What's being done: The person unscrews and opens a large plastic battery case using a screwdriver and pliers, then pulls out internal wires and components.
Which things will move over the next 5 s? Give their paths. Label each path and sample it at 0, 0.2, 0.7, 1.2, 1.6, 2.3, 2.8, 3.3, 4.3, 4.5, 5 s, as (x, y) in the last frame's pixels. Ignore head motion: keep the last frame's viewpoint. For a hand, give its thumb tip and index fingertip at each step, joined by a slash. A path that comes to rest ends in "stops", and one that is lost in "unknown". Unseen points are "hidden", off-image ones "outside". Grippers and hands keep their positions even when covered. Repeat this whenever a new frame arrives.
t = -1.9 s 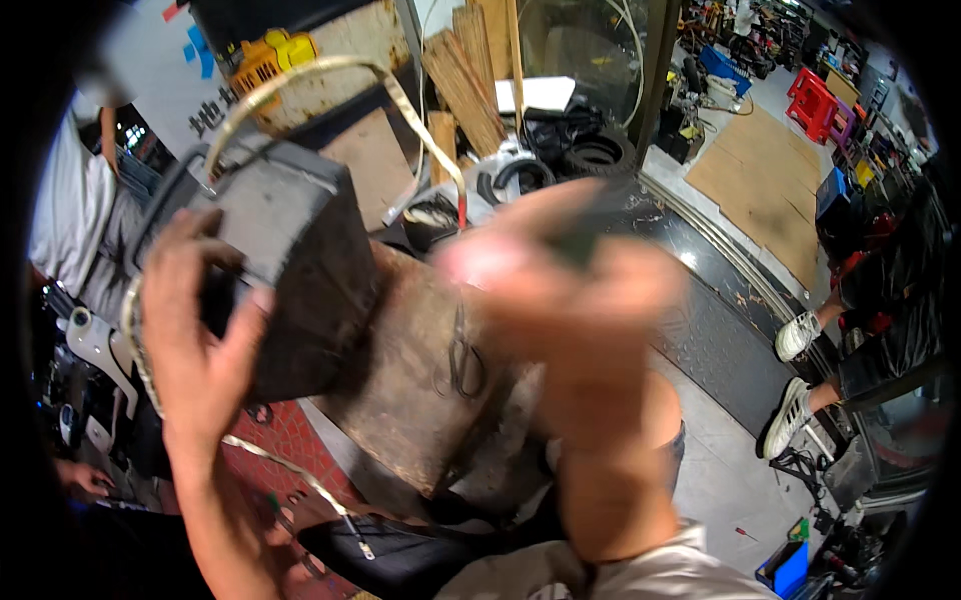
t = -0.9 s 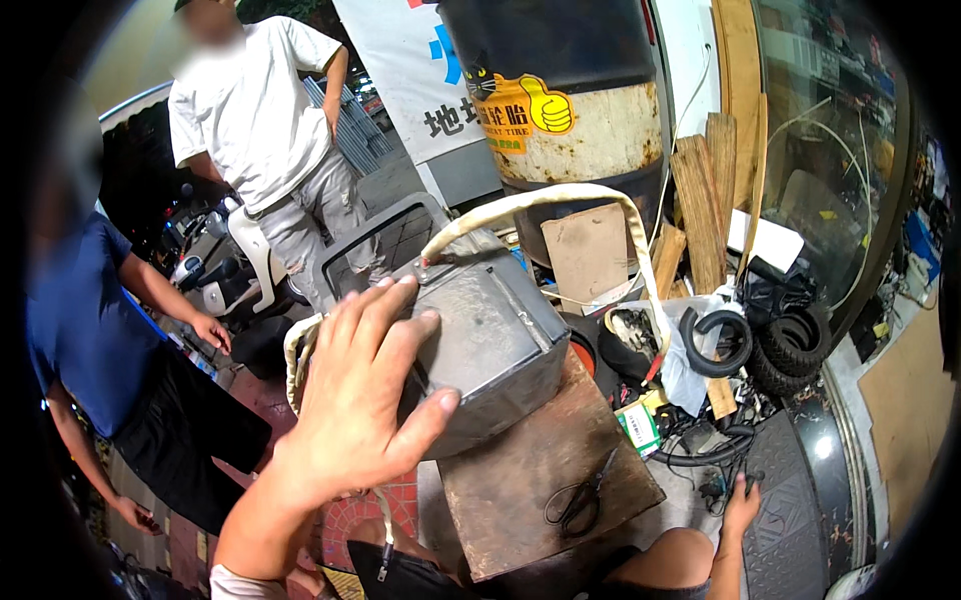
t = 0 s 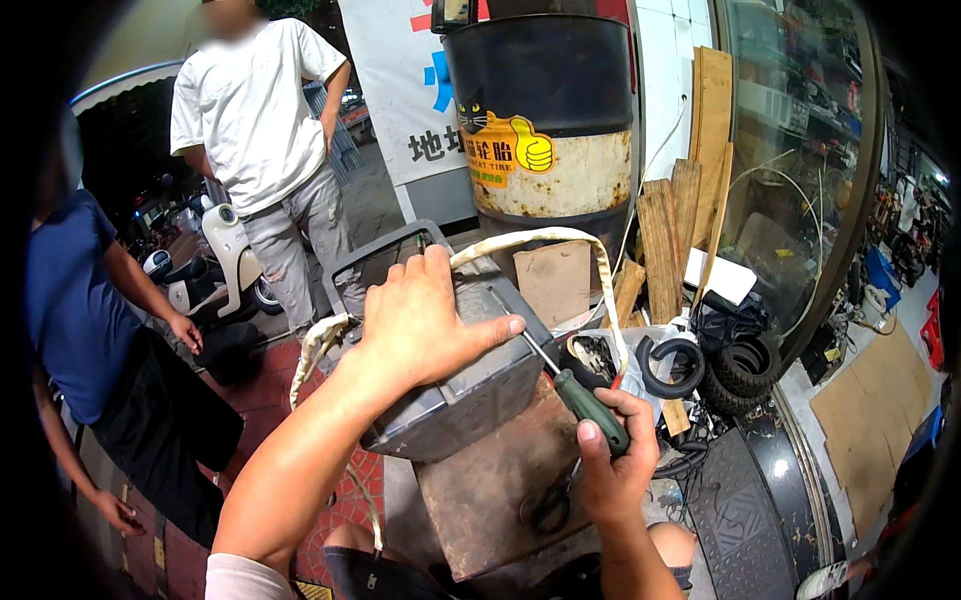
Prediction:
dark gray plastic battery case with cables: (458, 367) (459, 366) (453, 371) (442, 381) (457, 378) (456, 377) stops
green-handled screwdriver: (571, 390) (565, 386) (556, 384) (514, 377) (540, 379) (542, 377) (534, 373) (535, 371) (542, 375) (542, 371) (534, 370)
left hand: (513, 326)/(432, 280) (517, 329)/(436, 282) (507, 331)/(430, 285) (451, 322)/(396, 255) (465, 319)/(413, 249) (466, 318)/(413, 249) (451, 313)/(407, 246) (447, 308)/(404, 243) (454, 309)/(407, 245) stops
right hand: (581, 425)/(604, 396) (570, 419)/(592, 392) (580, 422)/(593, 392) (526, 419)/(555, 381) (554, 416)/(581, 380) (559, 412)/(583, 376) (556, 406)/(570, 373) (557, 408)/(565, 373) (564, 408)/(580, 372) (570, 411)/(576, 373) (562, 409)/(560, 374)

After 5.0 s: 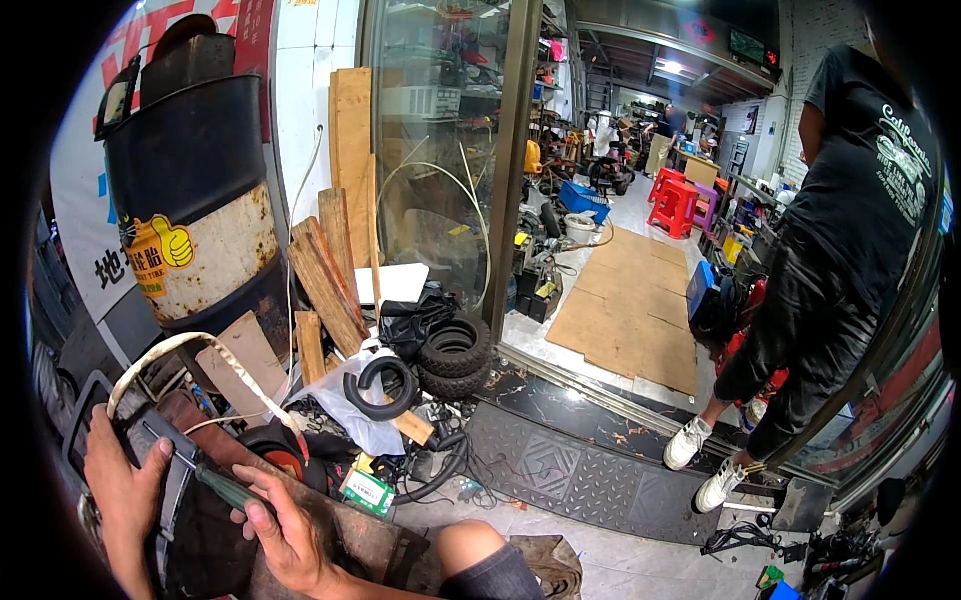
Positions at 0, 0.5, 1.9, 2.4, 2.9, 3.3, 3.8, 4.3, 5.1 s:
green-handled screwdriver: (212, 477) (213, 480) (190, 527) hidden (133, 452) (141, 422) (124, 456) (108, 482) (122, 478)
left hand: (148, 449)/(96, 405) (153, 452)/(98, 405) (136, 425)/(124, 430) (135, 428)/(122, 433) (145, 443)/(133, 448) stops
right hand: (248, 500)/(239, 467) (246, 509)/(241, 476) (320, 478)/(339, 447) (232, 497)/(253, 457) (169, 422)/(192, 408) (172, 418)/(194, 401) (172, 425)/(196, 426) (178, 431)/(187, 429) (196, 452)/(206, 443)

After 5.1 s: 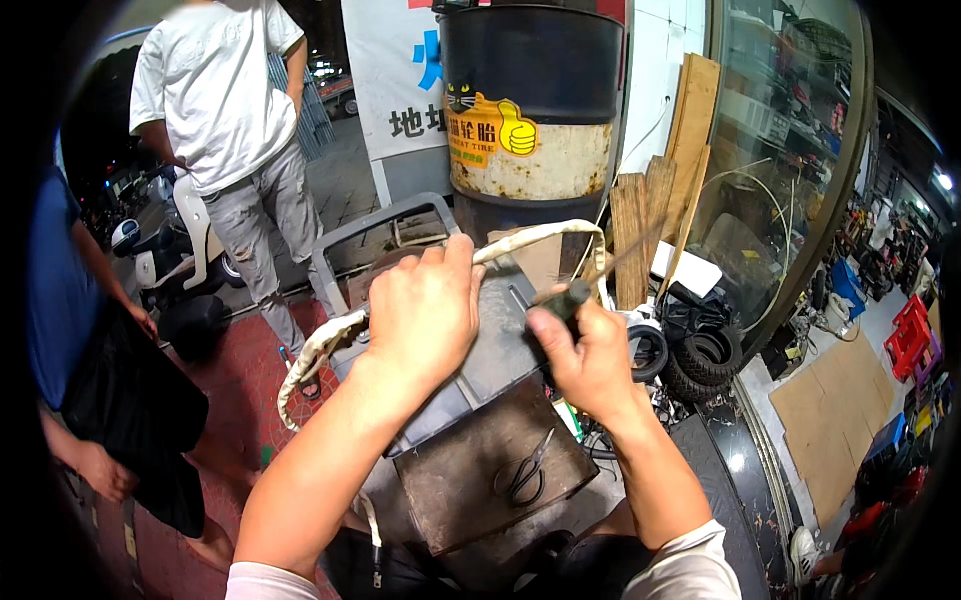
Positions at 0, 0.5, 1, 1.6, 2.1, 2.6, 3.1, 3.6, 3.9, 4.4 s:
dark gray plastic battery case with cables: (458, 352) (458, 358) (460, 362) (452, 339) (457, 336) (450, 327) stops
green-handled screwdriver: (575, 292) (613, 307) (630, 297) (658, 360) (493, 435) stops
black-handled metal scissors: (530, 469) (530, 469) (530, 469) (530, 469) (533, 463) (536, 458) (612, 440) (661, 326) (595, 279) (567, 280)
left hand: (474, 270)/(455, 266) (477, 276)/(456, 273) (477, 282)/(456, 278) (455, 248)/(433, 245) (467, 249)/(431, 237) (475, 257)/(438, 239) (474, 261)/(435, 240) (472, 261)/(434, 237) (469, 259)/(436, 240) (462, 256)/(439, 244)
right hand: (565, 310)/(568, 307) (564, 328)/(579, 306) (572, 328)/(580, 319) (651, 373)/(656, 361) (513, 451)/(528, 431) (540, 466)/(550, 446) (609, 430)/(602, 425) (625, 317)/(613, 313) (549, 285)/(546, 271) (529, 282)/(519, 265)

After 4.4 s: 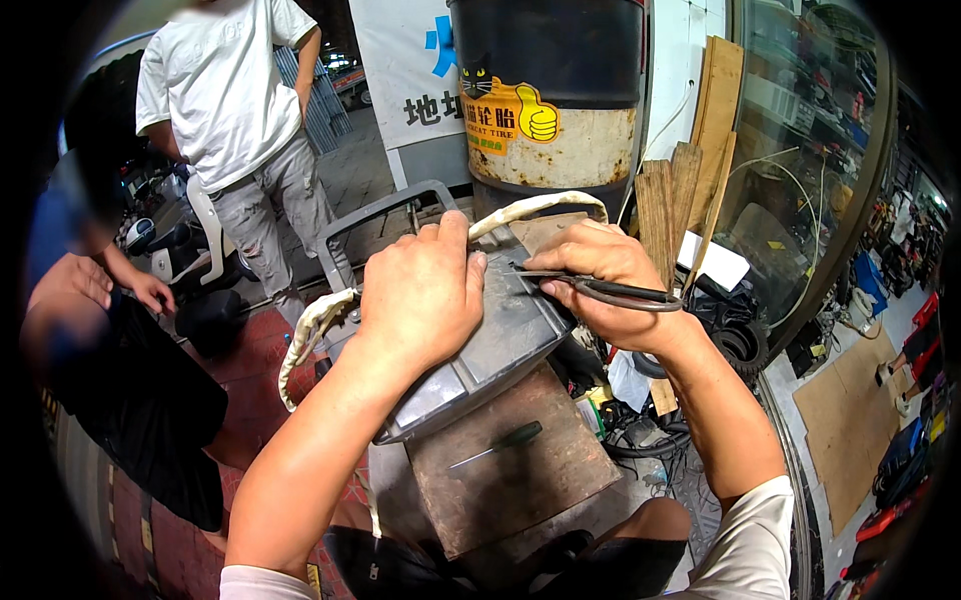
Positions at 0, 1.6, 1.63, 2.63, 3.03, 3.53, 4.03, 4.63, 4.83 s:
dark gray plastic battery case with cables: (463, 333) (464, 334) (464, 334) (467, 328) (473, 329) (492, 354) (507, 376) (477, 338) (502, 330)
black-handled metal scissors: (593, 286) (607, 228) (596, 233) (692, 301) (622, 383) (606, 420) (735, 427) (618, 511) (627, 512)
left hand: (478, 257)/(451, 244) (526, 312)/(454, 237) (525, 312)/(454, 235) (535, 355)/(487, 192) (536, 358)/(514, 200) (544, 388)/(544, 227) (555, 375)/(541, 209) (475, 266)/(433, 195) (502, 278)/(441, 194)
right hand: (551, 287)/(540, 269) (560, 253)/(559, 246) (554, 260)/(554, 250) (611, 264)/(605, 226) (630, 342)/(605, 331) (612, 371)/(587, 360) (737, 391)/(716, 383) (620, 495)/(615, 498) (630, 499)/(633, 498)

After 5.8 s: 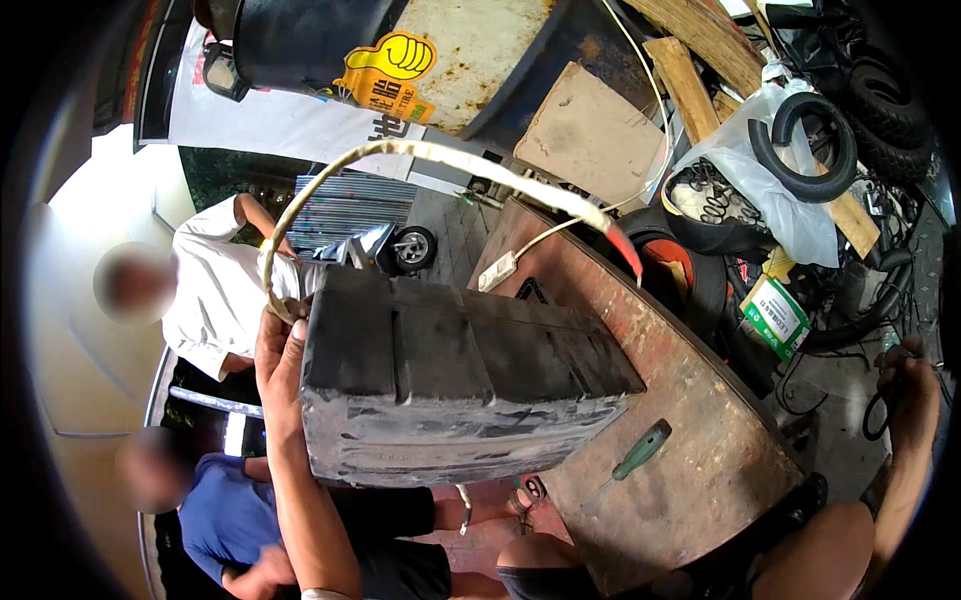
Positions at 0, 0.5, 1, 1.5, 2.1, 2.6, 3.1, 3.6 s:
dark gray plastic battery case with cables: (451, 382) (407, 393) (418, 385) (421, 382) (429, 381) (378, 448) (380, 442) (377, 438)
green-handled screwdriver: (631, 460) (631, 460) (631, 460) (631, 460) (634, 441) outside (327, 550) (334, 546)
black-handled metal scissors: (892, 394) hidden outside (505, 572) (511, 596) stops
left hand: (296, 324)/(301, 298) (301, 310)/(319, 304) (322, 361)/(345, 344) (331, 360)/(341, 344) (333, 363)/(343, 346) (330, 448)/(338, 442) stops

